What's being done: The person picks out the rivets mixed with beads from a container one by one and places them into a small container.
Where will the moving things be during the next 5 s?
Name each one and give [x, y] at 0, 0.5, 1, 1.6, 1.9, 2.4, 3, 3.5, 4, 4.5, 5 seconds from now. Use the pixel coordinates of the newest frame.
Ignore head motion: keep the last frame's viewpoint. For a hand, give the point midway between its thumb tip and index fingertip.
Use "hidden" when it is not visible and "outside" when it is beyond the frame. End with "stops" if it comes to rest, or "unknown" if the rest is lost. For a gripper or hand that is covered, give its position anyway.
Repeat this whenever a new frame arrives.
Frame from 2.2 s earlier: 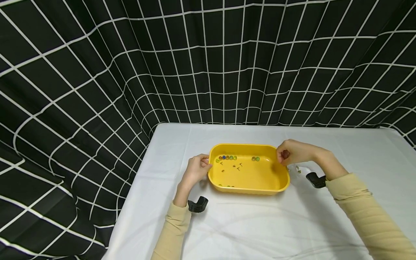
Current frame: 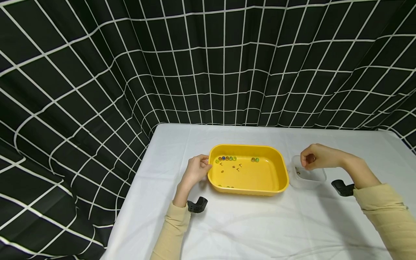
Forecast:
right hand: [310, 169] [311, 170] [311, 170] [302, 165] [297, 163] [286, 161] [271, 160] [262, 162] [254, 163] [247, 164] [245, 165]

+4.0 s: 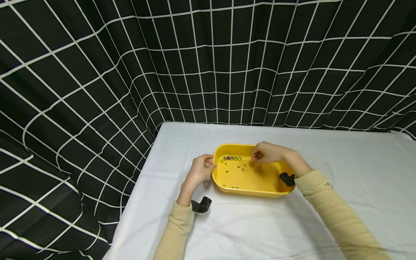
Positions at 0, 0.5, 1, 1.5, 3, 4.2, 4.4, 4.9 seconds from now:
small metal rivet: [245, 165] [245, 165] hidden hidden [247, 168] [258, 165] [261, 163] [270, 160]
right hand: [259, 164] [253, 165] [250, 165] [249, 167] [253, 169] [263, 164] [267, 163] [275, 161]

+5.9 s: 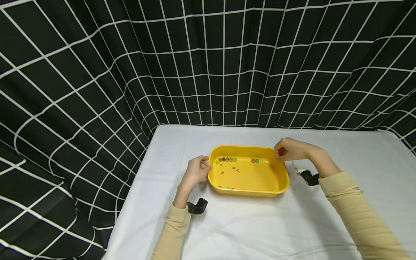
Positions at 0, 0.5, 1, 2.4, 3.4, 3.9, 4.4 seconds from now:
small metal rivet: [278, 159] [284, 160] [291, 162] [300, 165] hidden hidden hidden
right hand: [283, 160] [290, 161] [297, 163] [305, 167] [289, 160] [275, 159] [263, 161]

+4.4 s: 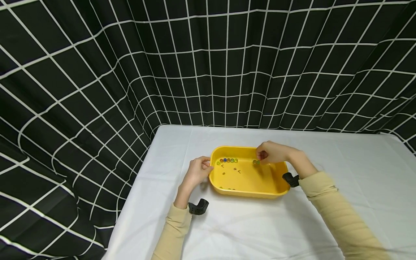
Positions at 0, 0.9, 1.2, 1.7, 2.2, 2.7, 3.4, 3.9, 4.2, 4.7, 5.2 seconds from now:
small metal rivet: [239, 171] [239, 171] [239, 171] hidden hidden hidden hidden [245, 173] [248, 173] [251, 171] [256, 168]
right hand: [264, 163] [249, 167] [246, 169] [244, 173] [244, 173] [244, 174] [247, 174] [251, 173] [252, 172] [255, 171] [261, 168]

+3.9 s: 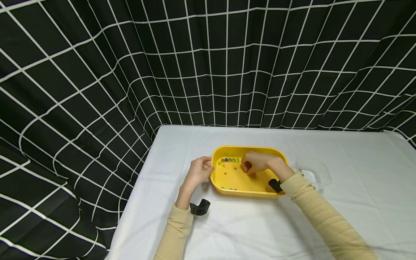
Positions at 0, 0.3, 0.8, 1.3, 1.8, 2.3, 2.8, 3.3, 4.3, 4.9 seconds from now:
small metal rivet: [246, 173] [249, 173] [252, 171] [257, 168] [263, 166] [270, 164] [274, 163] [280, 162] [296, 164] [303, 166]
right hand: [252, 173] [254, 172] [257, 170] [263, 168] [269, 165] [274, 164] [278, 163] [285, 163] [302, 163] [308, 166]

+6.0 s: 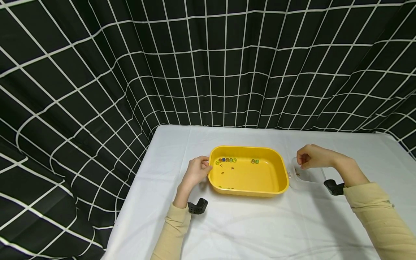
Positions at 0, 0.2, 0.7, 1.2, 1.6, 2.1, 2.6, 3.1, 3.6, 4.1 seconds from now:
right hand: [305, 168] [305, 167] [306, 167] [303, 163] [296, 162] [279, 159] [268, 160] [258, 161] [250, 164] [245, 166]

